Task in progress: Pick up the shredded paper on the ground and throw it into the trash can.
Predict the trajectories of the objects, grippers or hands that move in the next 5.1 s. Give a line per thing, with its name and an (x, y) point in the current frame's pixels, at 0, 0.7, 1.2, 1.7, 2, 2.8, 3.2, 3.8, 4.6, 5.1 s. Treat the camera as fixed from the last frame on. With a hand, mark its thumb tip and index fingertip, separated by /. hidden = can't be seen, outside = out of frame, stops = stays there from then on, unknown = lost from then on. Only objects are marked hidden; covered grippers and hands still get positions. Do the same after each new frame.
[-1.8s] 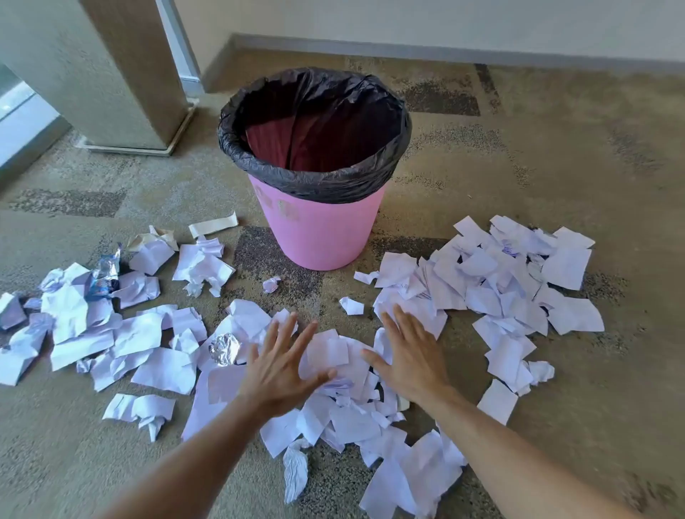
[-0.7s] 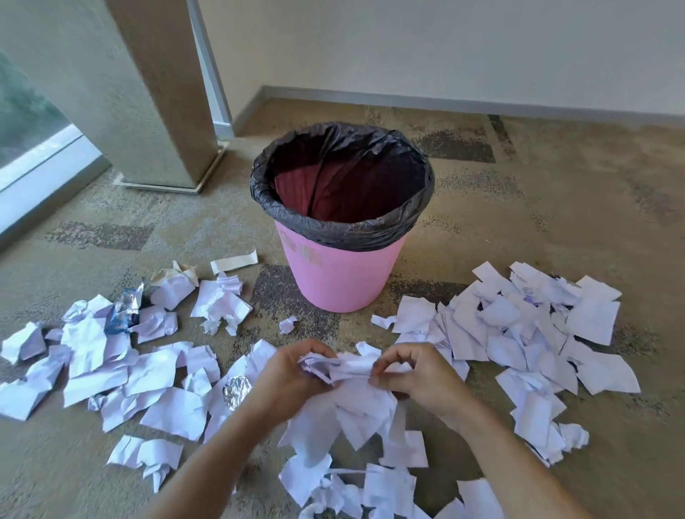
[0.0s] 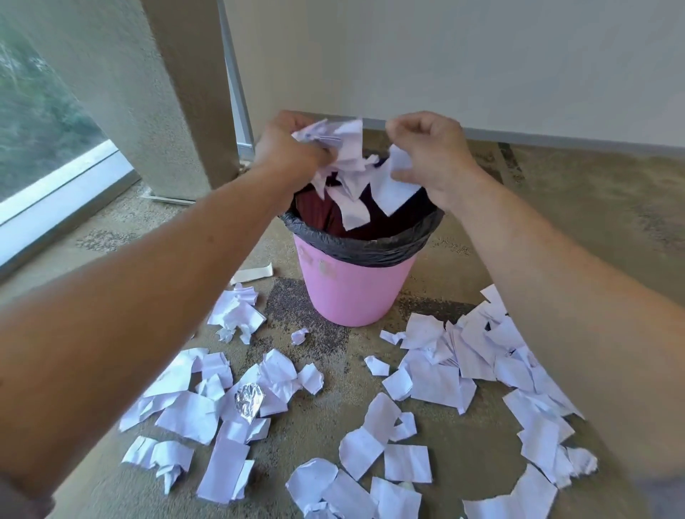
bunch of paper scraps with silver foil: (249, 399) (249, 399) (238, 402) (247, 409) (253, 402) (282, 221) (331, 206) hidden hidden hidden
handful of white paper scraps: (364, 444) (364, 444) (364, 444) (364, 444) (364, 444) (364, 444) (364, 444) (364, 444) (334, 444) (350, 437)
left hand: (337, 152)/(318, 131) (239, 320)/(218, 312) (220, 417)/(180, 390) (267, 438)/(243, 388) (250, 419)/(251, 411) (288, 205)/(289, 214) (341, 140)/(334, 153) (243, 313)/(240, 308) (288, 477)/(279, 449) (287, 444)/(277, 414)
right hand: (385, 126)/(387, 132) (309, 347)/(313, 320) (248, 418)/(259, 350) (259, 430)/(255, 400) (284, 417)/(270, 405) (381, 221)/(382, 191) (373, 152)/(377, 157) (271, 344)/(273, 319) (317, 479)/(310, 460) (354, 428)/(348, 424)

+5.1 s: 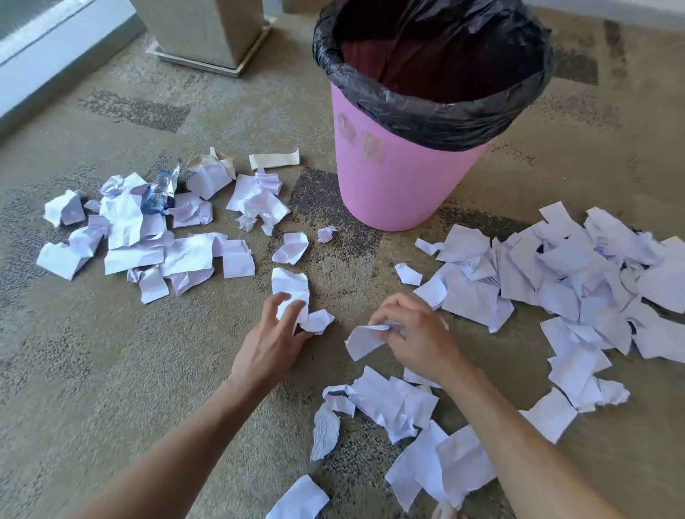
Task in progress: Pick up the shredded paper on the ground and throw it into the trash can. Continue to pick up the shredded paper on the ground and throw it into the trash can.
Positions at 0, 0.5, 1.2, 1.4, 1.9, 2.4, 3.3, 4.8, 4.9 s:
handful of white paper scraps: (291, 300) (297, 291) (288, 286) (293, 287) (312, 302) (388, 180) hidden hidden hidden
handful of white paper scraps: (372, 338) (428, 326) (414, 332) (406, 332) (386, 329) (473, 217) hidden hidden hidden
bunch of torn white paper: (535, 273) (535, 273) (535, 273) (535, 273) (535, 273) (535, 273) (535, 273) (550, 281) (556, 276)
left hand: (308, 337)/(299, 307) (327, 317)/(312, 283) (280, 285)/(281, 283) (297, 285)/(292, 284) (315, 298)/(308, 302) (390, 174)/(378, 173) (579, 35)/(556, 53) (516, 271)/(524, 266) (521, 263)/(527, 257)
right hand: (379, 330)/(373, 326) (438, 327)/(436, 320) (417, 327)/(421, 326) (405, 329)/(411, 329) (387, 326)/(391, 326) (482, 217)/(499, 206) (631, 99)/(633, 88) (549, 307)/(564, 292) (560, 307)/(573, 286)

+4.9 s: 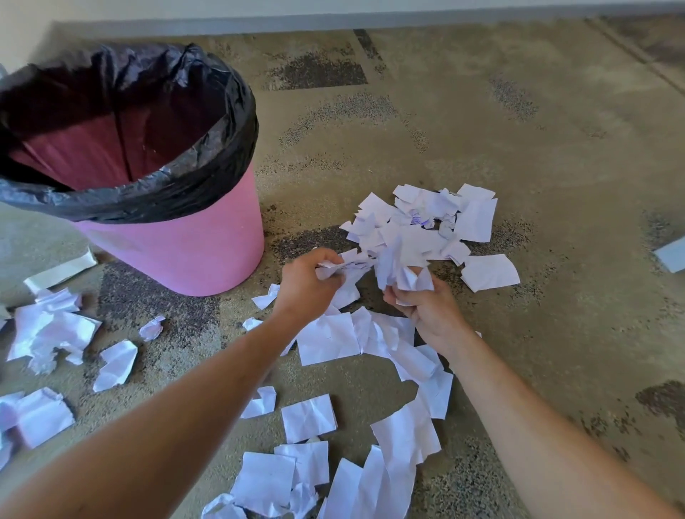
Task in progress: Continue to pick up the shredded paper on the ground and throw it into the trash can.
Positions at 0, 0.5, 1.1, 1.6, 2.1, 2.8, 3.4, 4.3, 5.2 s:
bunch of torn white paper: (375, 270) (326, 194) (104, 90) hidden hidden hidden hidden hidden hidden
bunch of white paper pieces: (351, 336) (351, 336) (351, 336) (351, 336) (351, 336) (358, 353) (345, 353) (345, 449) (303, 325)
left hand: (340, 273)/(342, 266) (302, 207)/(286, 178) (69, 82)/(8, 57) (172, 115)/(159, 102) (321, 307)/(295, 267) (355, 380)/(346, 338) (312, 364)/(312, 355) (285, 495)/(321, 444) (249, 326)/(256, 311)
right hand: (391, 294)/(393, 271) (366, 227)/(366, 194) (110, 80)/(123, 72) (226, 81)/(212, 46) (406, 304)/(422, 290) (360, 381)/(374, 343) (401, 377)/(389, 360) (388, 464)/(357, 446) (342, 336)/(344, 314)

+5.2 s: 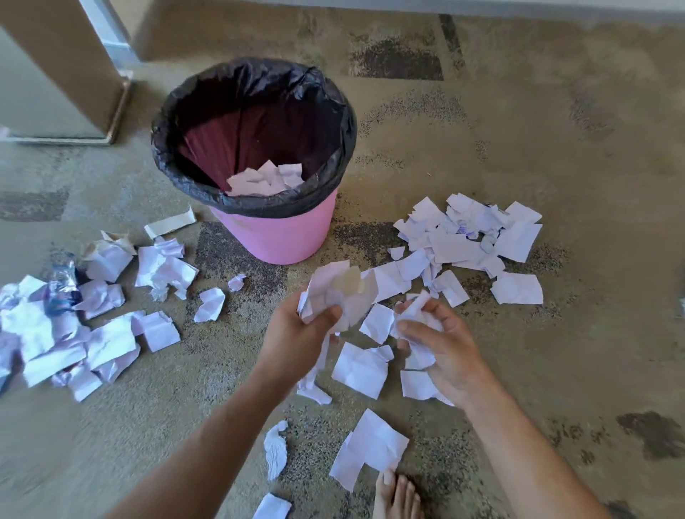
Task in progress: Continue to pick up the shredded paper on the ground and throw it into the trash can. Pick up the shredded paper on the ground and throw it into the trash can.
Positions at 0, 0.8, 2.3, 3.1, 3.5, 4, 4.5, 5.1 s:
bunch of white paper pieces: (364, 310) (258, 129) (255, 173) (255, 173) (255, 173) hidden hidden hidden
handful of crumpled white paper: (30, 326) (30, 326) (30, 326) (30, 326) (30, 326) (30, 326) (85, 329) (38, 312)
crumpled white paper scraps: (166, 273) (166, 273) (166, 273) (166, 273) (166, 273) (166, 273) (150, 290) (130, 291)
left hand: (336, 309)/(343, 300) (218, 58)/(209, 71) (164, 169)/(178, 134) (140, 194)/(162, 155) (67, 286)/(75, 261) (63, 313)/(1, 306) (72, 335)/(68, 316) (35, 319)/(11, 298)
right hand: (397, 327)/(402, 313) (281, 55)/(278, 49) (226, 217)/(223, 216) (187, 126)/(191, 102) (119, 258)/(131, 243) (115, 290)/(146, 246) (148, 292)/(134, 290) (108, 289)/(101, 278)

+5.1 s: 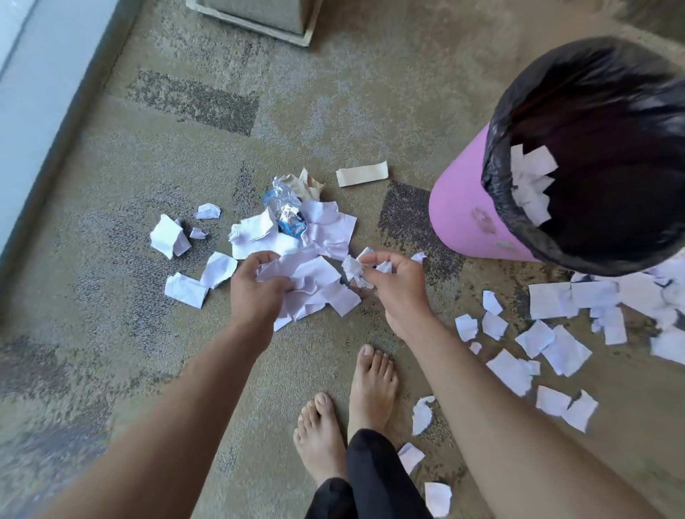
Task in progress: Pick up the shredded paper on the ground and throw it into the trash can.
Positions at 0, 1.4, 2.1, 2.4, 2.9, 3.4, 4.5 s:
small stack of white paper scraps: (319, 291) (319, 291) (319, 291) (302, 290) (303, 299) (362, 264) (608, 121)
left hand: (296, 283)/(283, 261) (568, 96)/(590, 86) (307, 328)/(271, 277) (311, 309)/(285, 272) (298, 307)/(301, 297) (340, 261)/(335, 249) (474, 148)/(477, 123)
right hand: (356, 269)/(359, 262) (684, 180)/outside (331, 311)/(337, 263) (310, 308)/(313, 261) (315, 302)/(307, 296) (376, 273)/(389, 269) (519, 170)/(547, 137)

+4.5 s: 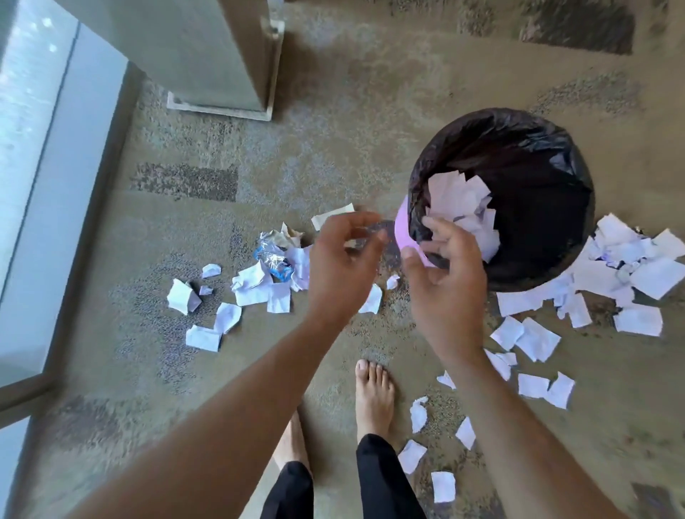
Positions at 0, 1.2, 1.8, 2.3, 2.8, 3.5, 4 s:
blue foil wrapper with paper scraps: (274, 255) (263, 264) (259, 280) (349, 212) (456, 161) (471, 191) (471, 191)
beige and white paper scraps: (287, 238) (285, 254) (332, 259) (478, 208) (501, 190) (481, 198) (481, 198)
left hand: (381, 232)/(377, 218) (276, 293)/(262, 266) (280, 295)/(273, 284) (387, 250)/(383, 230) (502, 218)/(487, 177) (356, 261)/(354, 238) (325, 341)/(322, 304)
right hand: (411, 246)/(426, 220) (286, 276)/(273, 257) (312, 278)/(320, 262) (453, 235)/(474, 219) (523, 209)/(537, 181) (388, 298)/(389, 279) (358, 311)/(383, 274)

